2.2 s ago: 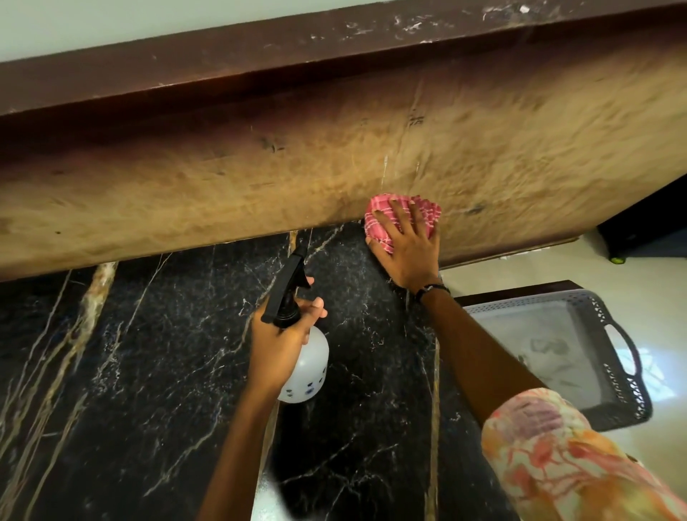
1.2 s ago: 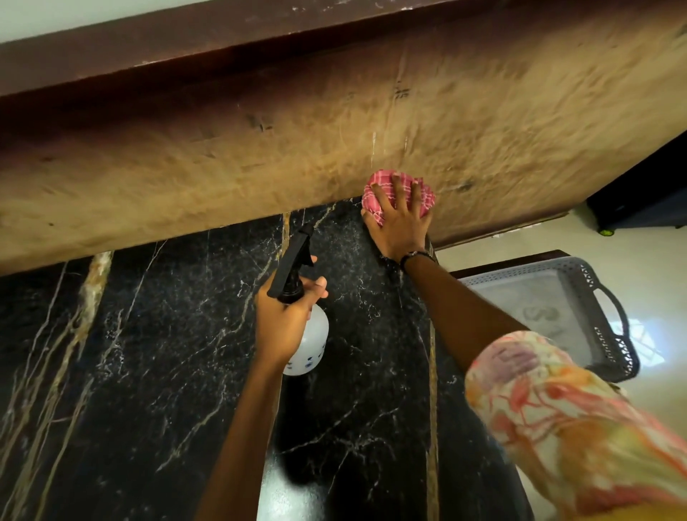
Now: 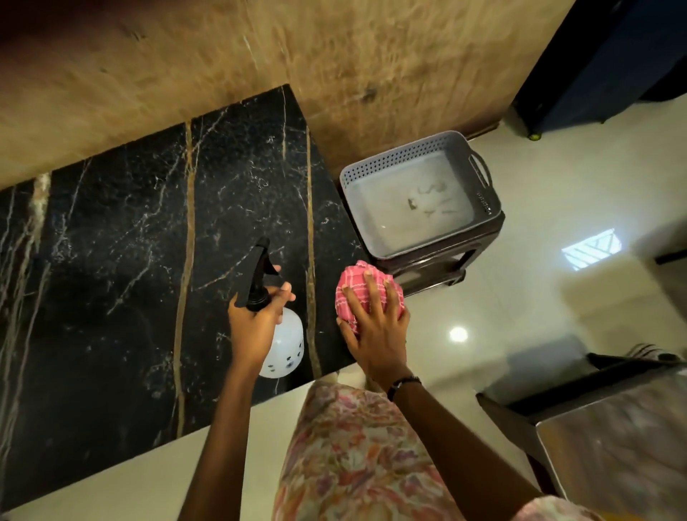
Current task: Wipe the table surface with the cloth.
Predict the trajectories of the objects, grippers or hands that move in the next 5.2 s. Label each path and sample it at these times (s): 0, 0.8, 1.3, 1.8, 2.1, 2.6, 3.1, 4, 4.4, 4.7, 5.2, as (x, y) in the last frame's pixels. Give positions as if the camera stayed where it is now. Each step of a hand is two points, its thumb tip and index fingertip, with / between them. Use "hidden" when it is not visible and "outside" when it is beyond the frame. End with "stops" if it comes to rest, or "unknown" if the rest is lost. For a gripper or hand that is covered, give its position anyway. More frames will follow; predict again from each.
white spray bottle with black trigger: (273, 322) (260, 385) (214, 438) (143, 509) outside outside outside outside outside outside outside
pink checked cloth: (368, 293) (382, 335) (330, 344) (279, 363) (167, 411) outside outside outside outside outside outside
left hand: (284, 284)/(284, 280) (270, 342)/(273, 353) (217, 390)/(218, 390) (133, 465)/(122, 452) (38, 513)/(54, 504) outside outside outside outside outside outside
right hand: (342, 321)/(351, 288) (358, 370)/(360, 335) (340, 383)/(316, 361) (291, 400)/(274, 379) (175, 451)/(168, 427) outside outside outside outside outside outside

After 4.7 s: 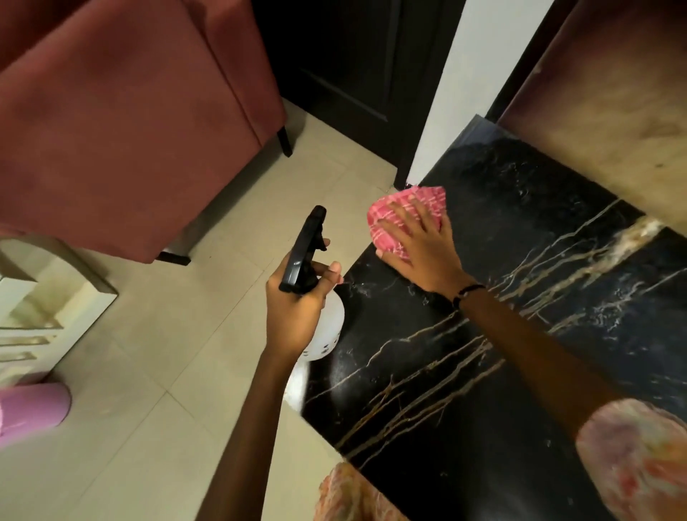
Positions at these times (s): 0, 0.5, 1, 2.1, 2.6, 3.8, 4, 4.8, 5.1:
white spray bottle with black trigger: (312, 299) (384, 240) (403, 237) (418, 318) (380, 403) (292, 478) (321, 452) (342, 423) (340, 407)
pink checked cloth: (406, 219) (487, 135) (492, 132) outside (415, 336) (392, 431) (464, 452) (415, 454) (410, 462)
left hand: (335, 262)/(326, 243) (410, 211)/(404, 191) (429, 213)/(424, 204) (450, 294)/(452, 275) (414, 380)/(408, 372) (321, 448)/(315, 431) (348, 434)/(331, 391) (366, 439)/(339, 383) (354, 440)/(327, 380)
right hand: (381, 252)/(384, 220) (452, 153)/(466, 126) (453, 146)/(472, 121) (665, 334)/outside (386, 384)/(383, 345) (371, 488)/(373, 443) (421, 476)/(440, 436) (360, 443)/(382, 393) (319, 444)/(354, 383)

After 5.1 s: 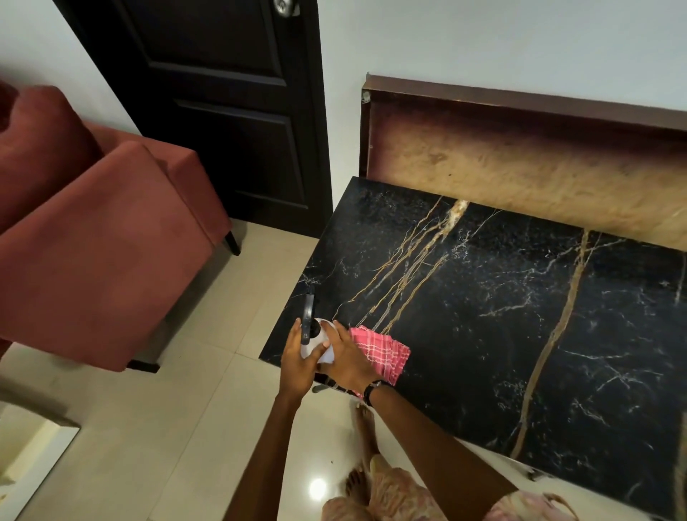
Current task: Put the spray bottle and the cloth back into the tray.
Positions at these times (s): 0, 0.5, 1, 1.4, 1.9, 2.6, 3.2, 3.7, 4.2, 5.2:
white spray bottle with black trigger: (316, 333) (326, 329) (458, 355) (646, 430) outside outside outside outside outside outside
left hand: (328, 340)/(303, 321) (333, 333)/(319, 321) (473, 362)/(455, 344) outside/(650, 414) outside outside outside outside outside (394, 364)/(387, 356)
right hand: (309, 363)/(321, 320) (321, 357)/(334, 314) (452, 401)/(468, 339) (614, 471)/(653, 408) outside outside outside outside outside (447, 374)/(436, 361)

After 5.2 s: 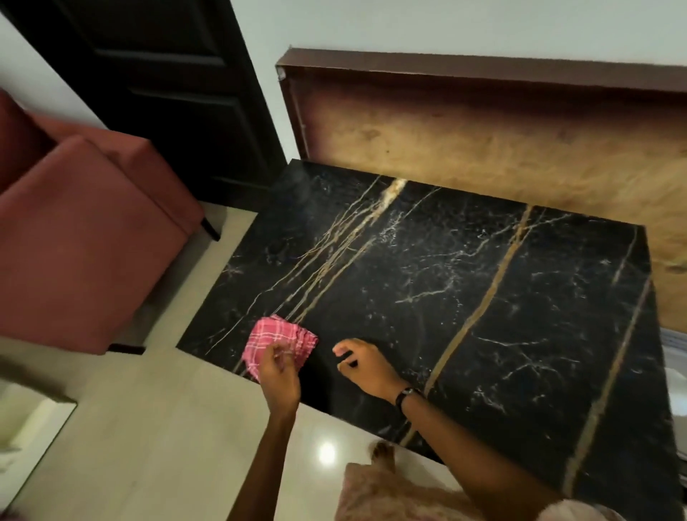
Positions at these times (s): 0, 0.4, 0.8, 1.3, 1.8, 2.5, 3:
pink checked cloth: (278, 346) (277, 346) (290, 343) (439, 334) outside outside outside
left hand: (287, 354)/(285, 346) (264, 350)/(243, 350) (274, 338)/(263, 337) (418, 317)/(420, 315) outside outside outside
right hand: (342, 364)/(335, 350) (294, 339)/(305, 318) (310, 347)/(313, 334) (457, 327)/(443, 318) outside outside outside

